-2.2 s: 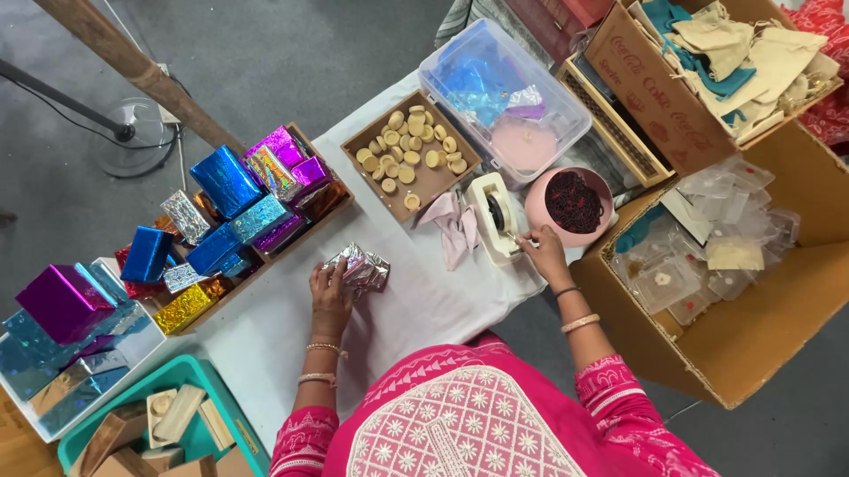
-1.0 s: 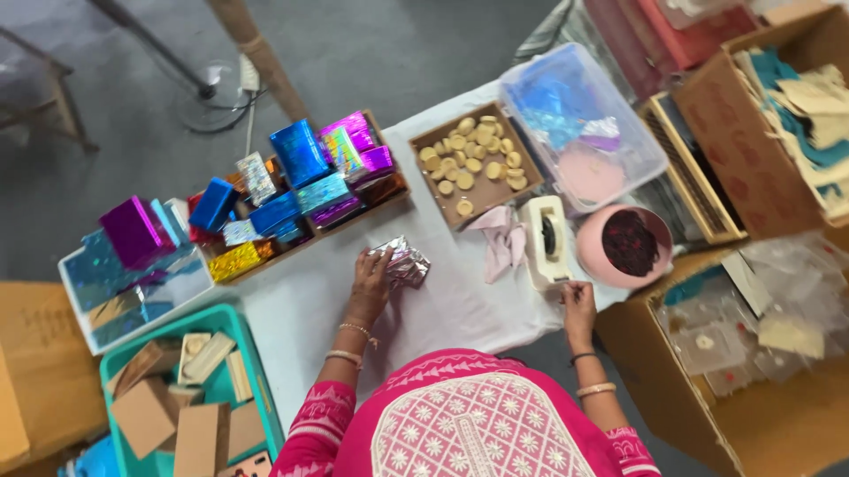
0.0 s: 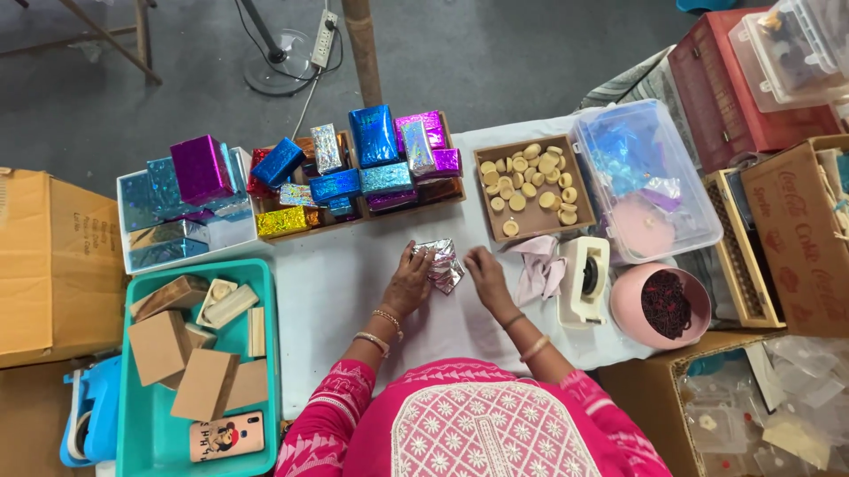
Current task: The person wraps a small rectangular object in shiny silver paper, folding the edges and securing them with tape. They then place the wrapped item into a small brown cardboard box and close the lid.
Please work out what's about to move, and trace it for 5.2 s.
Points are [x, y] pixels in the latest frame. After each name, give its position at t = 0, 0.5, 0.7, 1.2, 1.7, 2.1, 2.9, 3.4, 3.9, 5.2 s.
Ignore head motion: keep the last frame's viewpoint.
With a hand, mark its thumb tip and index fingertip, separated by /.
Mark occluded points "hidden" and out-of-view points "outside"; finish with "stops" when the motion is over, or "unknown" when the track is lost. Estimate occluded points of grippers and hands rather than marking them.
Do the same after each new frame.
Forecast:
left hand: [428, 281]/[435, 249] [430, 281]/[433, 248] [432, 280]/[433, 251] [426, 281]/[432, 251] [431, 273]/[423, 244] [429, 260]/[427, 232] [424, 277]/[408, 252] [430, 261]/[420, 238] stops
right hand: [468, 257]/[473, 255] [438, 246]/[444, 241] [437, 247]/[441, 236] [439, 252]/[450, 237] [444, 254]/[452, 239] [462, 270]/[468, 267] [452, 267]/[455, 243] [444, 263]/[444, 241] [445, 250]/[444, 233] [448, 250]/[453, 242]

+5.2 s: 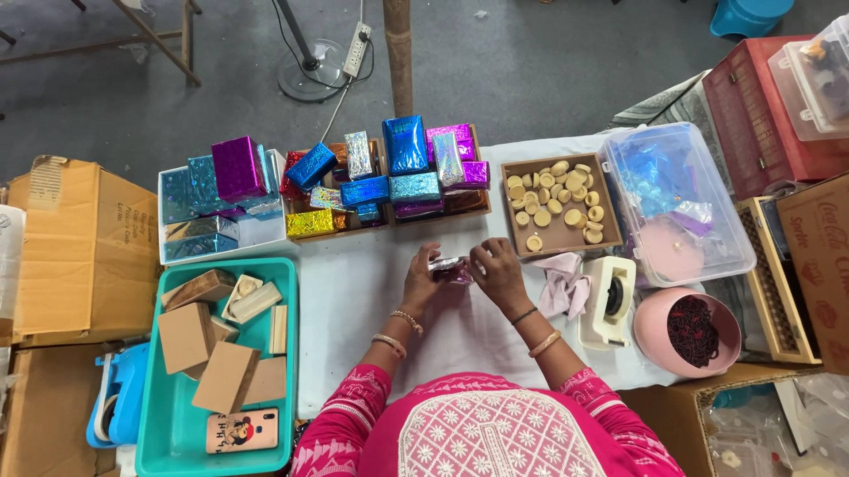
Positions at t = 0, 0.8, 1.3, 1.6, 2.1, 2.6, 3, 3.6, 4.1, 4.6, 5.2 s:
left hand: [453, 276]/[438, 245] [458, 279]/[438, 241] [455, 279]/[439, 240] [454, 277]/[438, 242] [451, 276]/[438, 244] [451, 274]/[438, 244] [454, 275]/[438, 243] [458, 271]/[448, 256] [459, 267]/[447, 260] [457, 268]/[448, 259] [465, 256]/[445, 261]
right hand: [469, 263]/[474, 255] [464, 263]/[466, 259] [456, 277]/[462, 268] [461, 268]/[459, 253] [458, 269]/[464, 256] [457, 259]/[460, 251] [457, 264]/[461, 255] [458, 264]/[467, 240] [474, 260]/[477, 248] [480, 260]/[485, 245] [465, 268]/[474, 256]

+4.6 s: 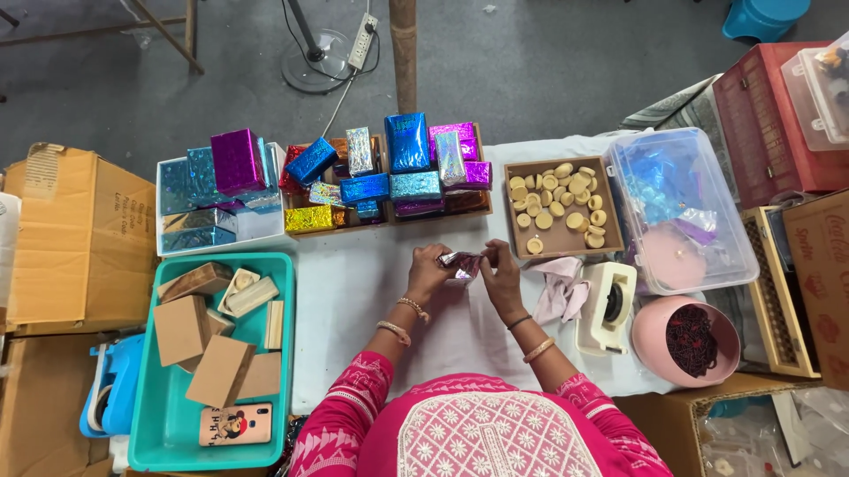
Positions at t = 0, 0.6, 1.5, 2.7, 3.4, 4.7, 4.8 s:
left hand: [458, 266]/[449, 256] [467, 254]/[446, 259] [441, 259]/[429, 246] [440, 262]/[435, 258] [442, 268]/[438, 264] [451, 284]/[458, 268] [451, 282]/[458, 266]
right hand: [481, 258]/[487, 243] [466, 266]/[476, 255] [456, 270]/[457, 261] [452, 271]/[450, 259] [453, 271]/[451, 259] [461, 257]/[459, 254] [463, 259]/[465, 252]

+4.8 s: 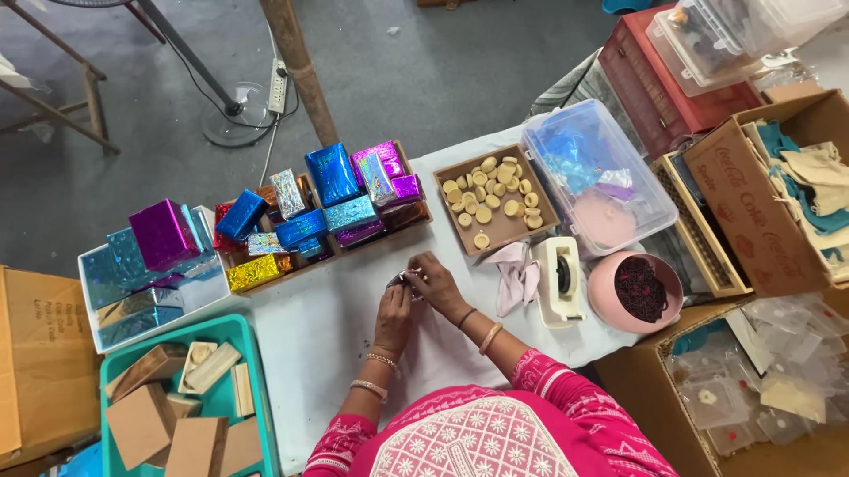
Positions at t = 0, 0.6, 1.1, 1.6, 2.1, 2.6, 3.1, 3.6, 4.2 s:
left hand: [403, 301]/[406, 283] [407, 294]/[403, 287] [409, 290]/[404, 284] [413, 300]/[411, 285] [418, 301]/[410, 286] [417, 302]/[409, 282] [398, 288]/[392, 279] [397, 281]/[399, 276] [403, 283]/[395, 279]

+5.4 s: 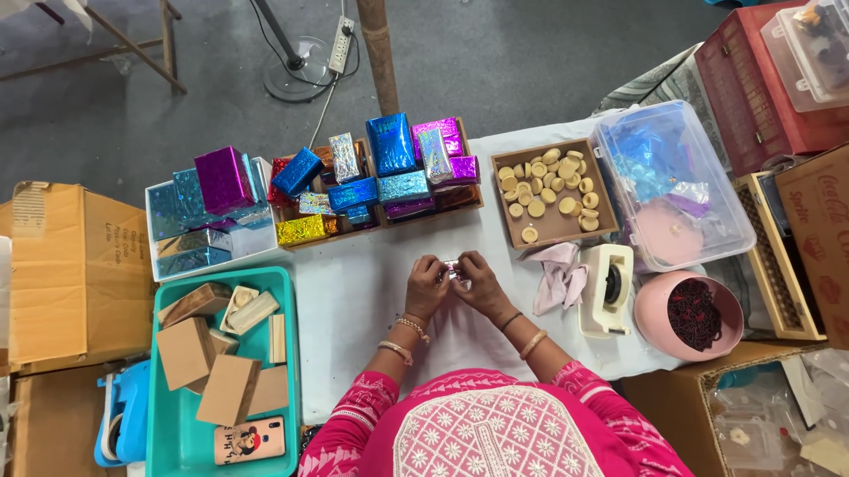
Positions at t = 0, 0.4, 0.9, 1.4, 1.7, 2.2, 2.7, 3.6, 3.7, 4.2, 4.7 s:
small block in shiny silver wrapping paper: [451, 272] [453, 270] [452, 270] [451, 267] [449, 264] [448, 262] [447, 259] [444, 260] stops
left hand: [447, 272]/[444, 267] [446, 277]/[445, 270] [441, 277]/[442, 262] [446, 277]/[446, 256] [446, 272]/[438, 246] [446, 269]/[430, 254] [434, 273]/[439, 259] [440, 269]/[440, 251] [441, 270]/[440, 251] [441, 269]/[437, 248] [440, 272]/[417, 248]
right hand: [455, 277]/[456, 266] [457, 281]/[455, 266] [457, 281]/[454, 264] [461, 271]/[461, 253] [461, 273]/[469, 258] [457, 267]/[461, 247] [455, 268]/[462, 254] [456, 271]/[446, 256] stops

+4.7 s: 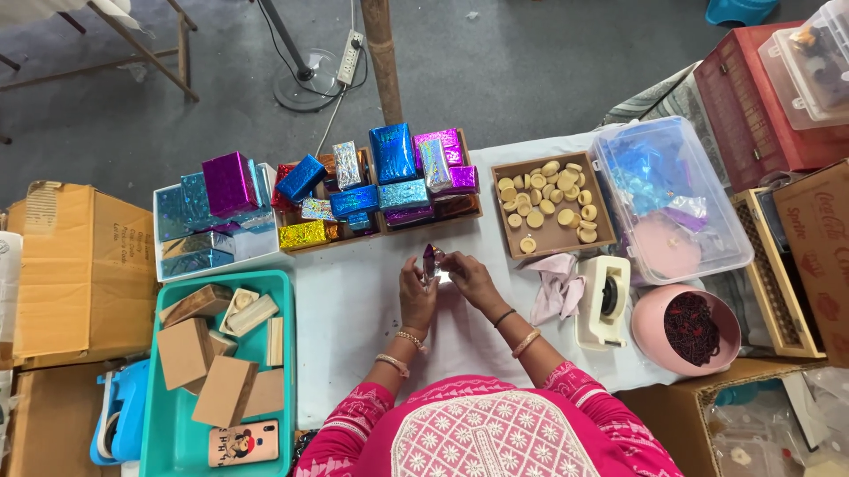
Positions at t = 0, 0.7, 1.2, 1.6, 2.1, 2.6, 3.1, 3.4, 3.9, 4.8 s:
left hand: [438, 280]/[416, 256] [436, 283]/[438, 263] [437, 287]/[445, 272] [434, 288]/[444, 268] [433, 291]/[443, 268] [434, 288]/[443, 269] [442, 286]/[441, 271] [442, 283]/[439, 270] [443, 283]/[441, 273] [481, 428]/[499, 411]
right hand: [450, 275]/[444, 258] [448, 275]/[445, 256] [448, 276]/[443, 254] [447, 255]/[446, 237] [459, 233]/[458, 230] [454, 267]/[456, 259] [452, 279]/[455, 263] [452, 282]/[452, 268] [450, 282]/[451, 270] [454, 283]/[439, 267]

